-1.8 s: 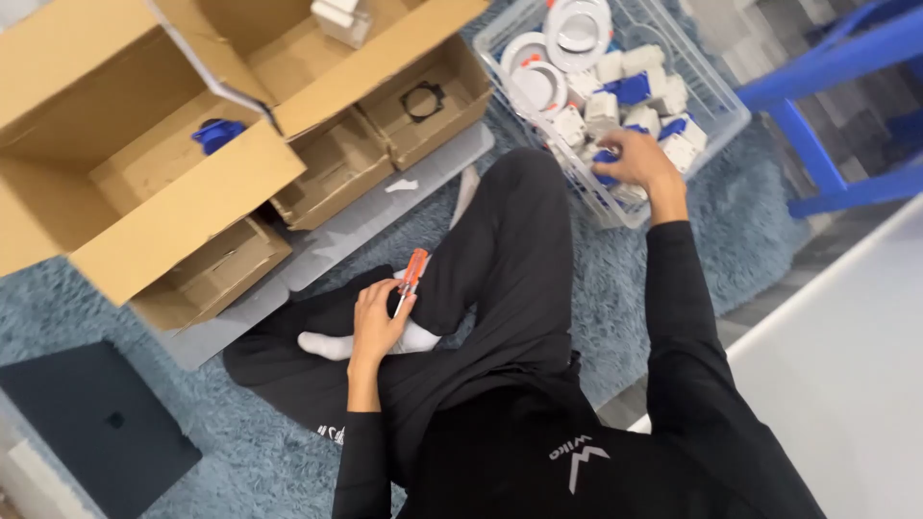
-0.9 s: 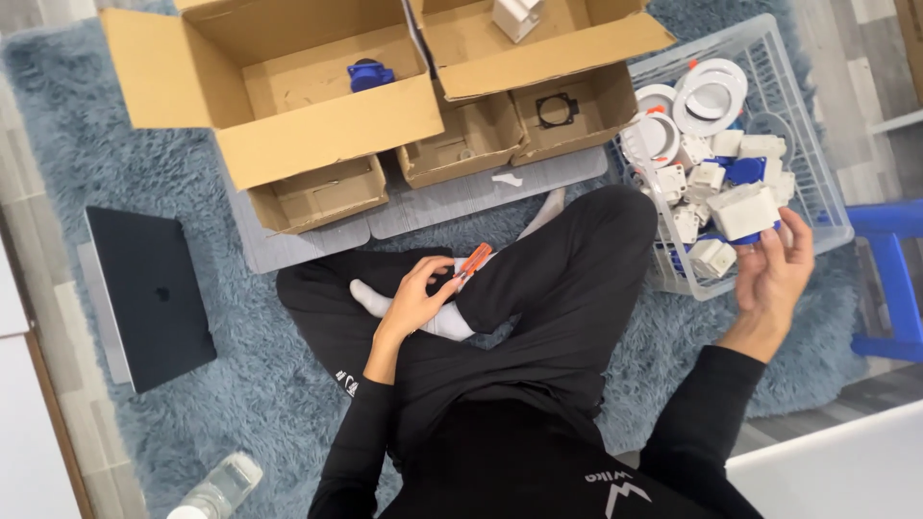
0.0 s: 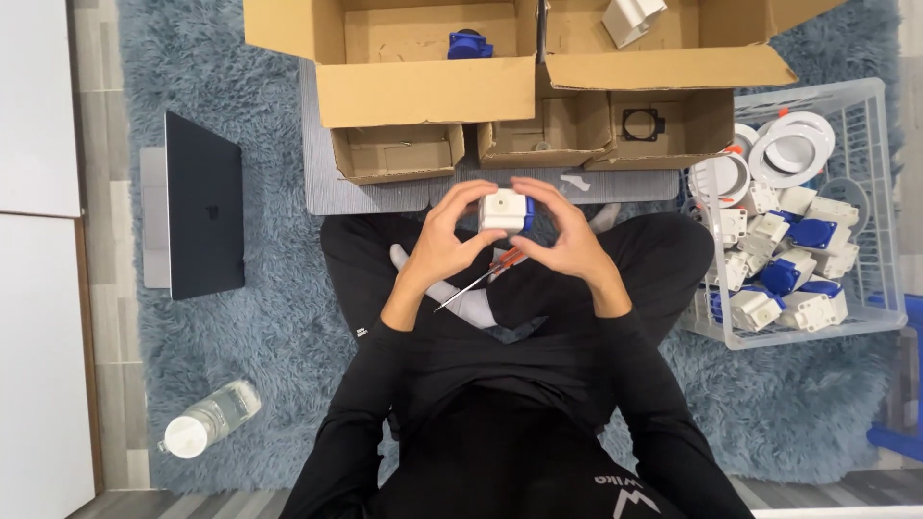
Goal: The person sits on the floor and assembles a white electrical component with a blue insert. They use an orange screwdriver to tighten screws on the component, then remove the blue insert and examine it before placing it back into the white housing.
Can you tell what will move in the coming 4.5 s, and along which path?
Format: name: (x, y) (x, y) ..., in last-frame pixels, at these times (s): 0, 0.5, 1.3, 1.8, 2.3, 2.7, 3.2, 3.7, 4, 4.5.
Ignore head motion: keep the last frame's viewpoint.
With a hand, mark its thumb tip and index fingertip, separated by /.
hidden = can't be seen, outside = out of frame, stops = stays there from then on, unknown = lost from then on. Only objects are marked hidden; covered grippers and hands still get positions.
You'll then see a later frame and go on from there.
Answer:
left hand: (506, 234)/(497, 188) (497, 201)/(507, 180) (500, 197)/(506, 184) (502, 199)/(500, 184) (506, 200)/(494, 184) (504, 199)/(498, 183) (508, 199)/(496, 182) (506, 200)/(492, 182) (502, 199)/(502, 182) (500, 203)/(502, 176)
right hand: (508, 243)/(514, 186) (505, 218)/(509, 177) stops

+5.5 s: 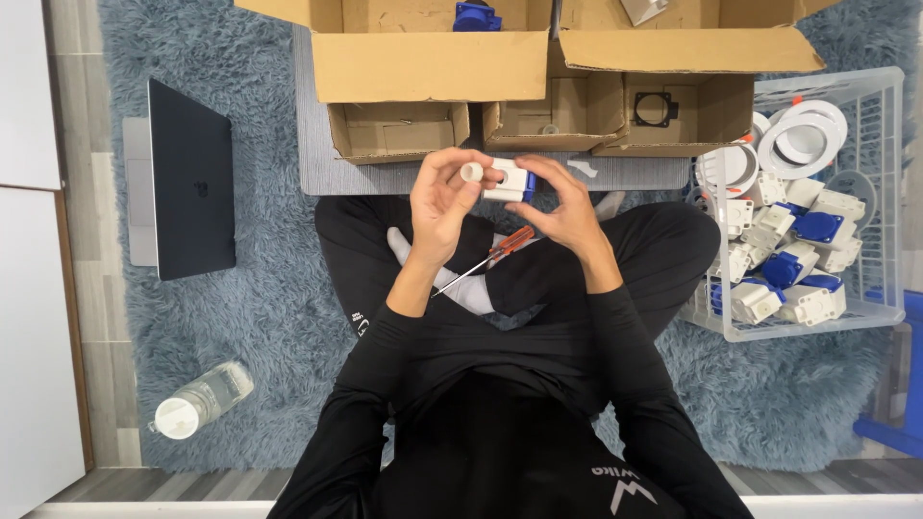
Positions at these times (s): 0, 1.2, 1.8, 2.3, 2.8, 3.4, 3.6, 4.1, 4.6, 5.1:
small round white cap: (472, 172) (469, 175) (472, 178) (485, 171) (489, 179) (486, 185) (488, 184) (490, 182) (497, 151) (522, 120)
left hand: (478, 181)/(470, 155) (457, 172)/(480, 157) (460, 174)/(486, 161) (486, 183)/(489, 157) (498, 194)/(484, 170) (486, 191)/(491, 173) (487, 192)/(493, 169) (489, 193)/(493, 164) (504, 161)/(502, 146) (533, 134)/(530, 122)
right hand: (508, 204)/(517, 162) (506, 205)/(517, 162) (507, 205)/(517, 162) (507, 204)/(517, 162) (507, 204)/(516, 161) (506, 205)/(516, 160) (507, 204)/(517, 161) (507, 204)/(516, 161) (507, 204)/(517, 161) (510, 204)/(535, 151)

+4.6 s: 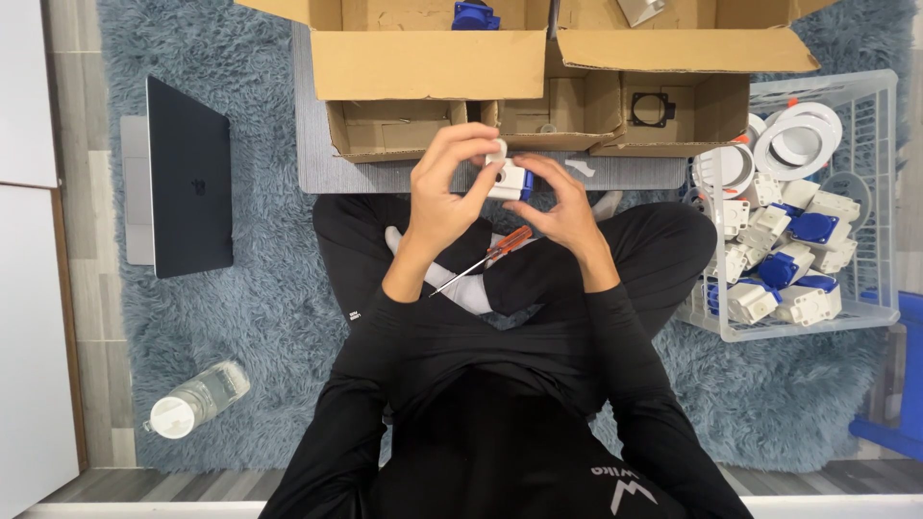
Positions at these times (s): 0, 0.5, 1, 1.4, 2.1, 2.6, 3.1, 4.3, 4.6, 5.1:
orange-handled screwdriver: (492, 254) (492, 254) (491, 257) (495, 255) (630, 227) (629, 211) (625, 213) stops
small round white cap: (496, 150) (521, 120) (545, 90) stops
left hand: (502, 160)/(501, 144) (532, 133)/(529, 121) (533, 202)/(520, 170) (521, 197)/(513, 167) stops
right hand: (505, 203)/(516, 160) (508, 203)/(533, 150) (508, 252)/(507, 234) (511, 254)/(505, 238) (687, 232)/(687, 221) (691, 219)/(690, 210) (667, 217)/(673, 207) (662, 206)/(646, 217) (656, 220)/(659, 211) (657, 213)/(652, 209)

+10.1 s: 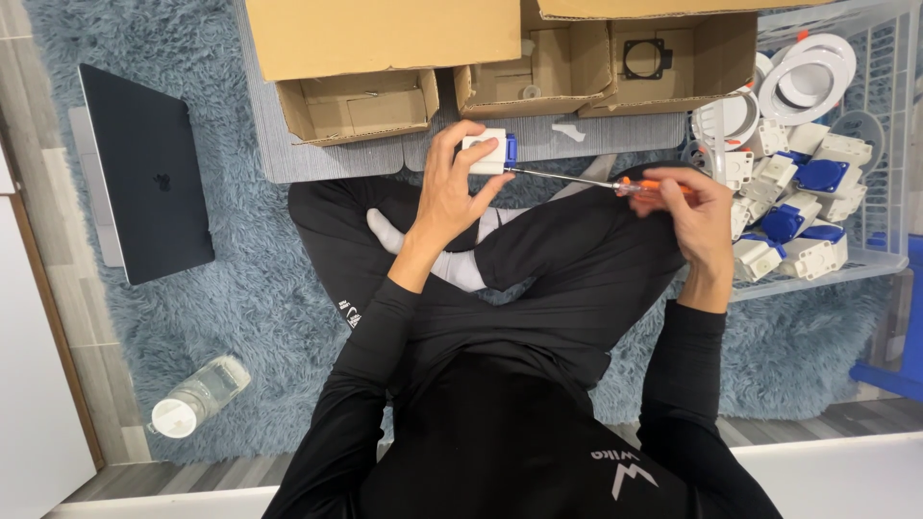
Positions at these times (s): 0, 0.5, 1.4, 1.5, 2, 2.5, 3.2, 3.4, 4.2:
orange-handled screwdriver: (619, 186) (621, 184) (619, 187) (621, 187) (621, 190) (620, 191) (630, 190) (629, 194) (648, 184)
small metal screw: hidden hidden hidden hidden (511, 173) (511, 173) (511, 173) (513, 177) (350, 89)
left hand: (511, 174)/(496, 142) (511, 174)/(496, 141) (511, 174)/(496, 142) (511, 175)/(496, 142) (510, 175)/(496, 143) (511, 175)/(496, 143) (511, 179)/(506, 145) (512, 182)/(515, 165) (372, 91)/(346, 103)
right hand: (665, 178)/(651, 168) (649, 193)/(660, 166) (656, 188)/(655, 177) (649, 196)/(657, 179) (660, 187)/(656, 179) (660, 184)/(652, 175) (662, 203)/(672, 194) (660, 205)/(670, 196) (675, 212)/(689, 194)

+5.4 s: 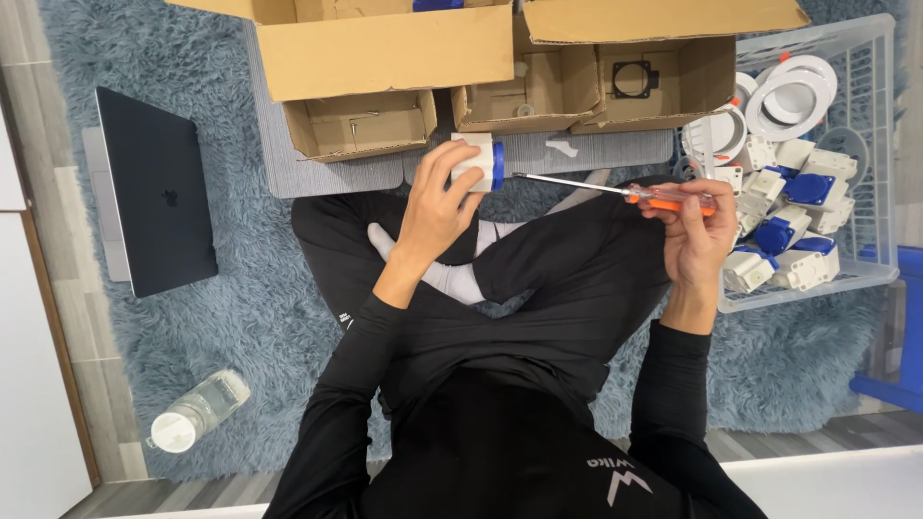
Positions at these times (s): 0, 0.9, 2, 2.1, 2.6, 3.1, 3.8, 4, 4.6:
orange-handled screwdriver: (630, 193) (616, 193) (606, 196) (605, 197) stops
left hand: (484, 182)/(481, 175) (493, 196)/(490, 175) (505, 199)/(500, 162) stops
right hand: (697, 198)/(691, 187) (679, 195)/(676, 184) (638, 205)/(651, 187) (635, 206)/(649, 190) (640, 196)/(639, 187) (641, 190)/(628, 194) (645, 188)/(626, 194) (637, 197)/(633, 192) (637, 196)/(633, 190)

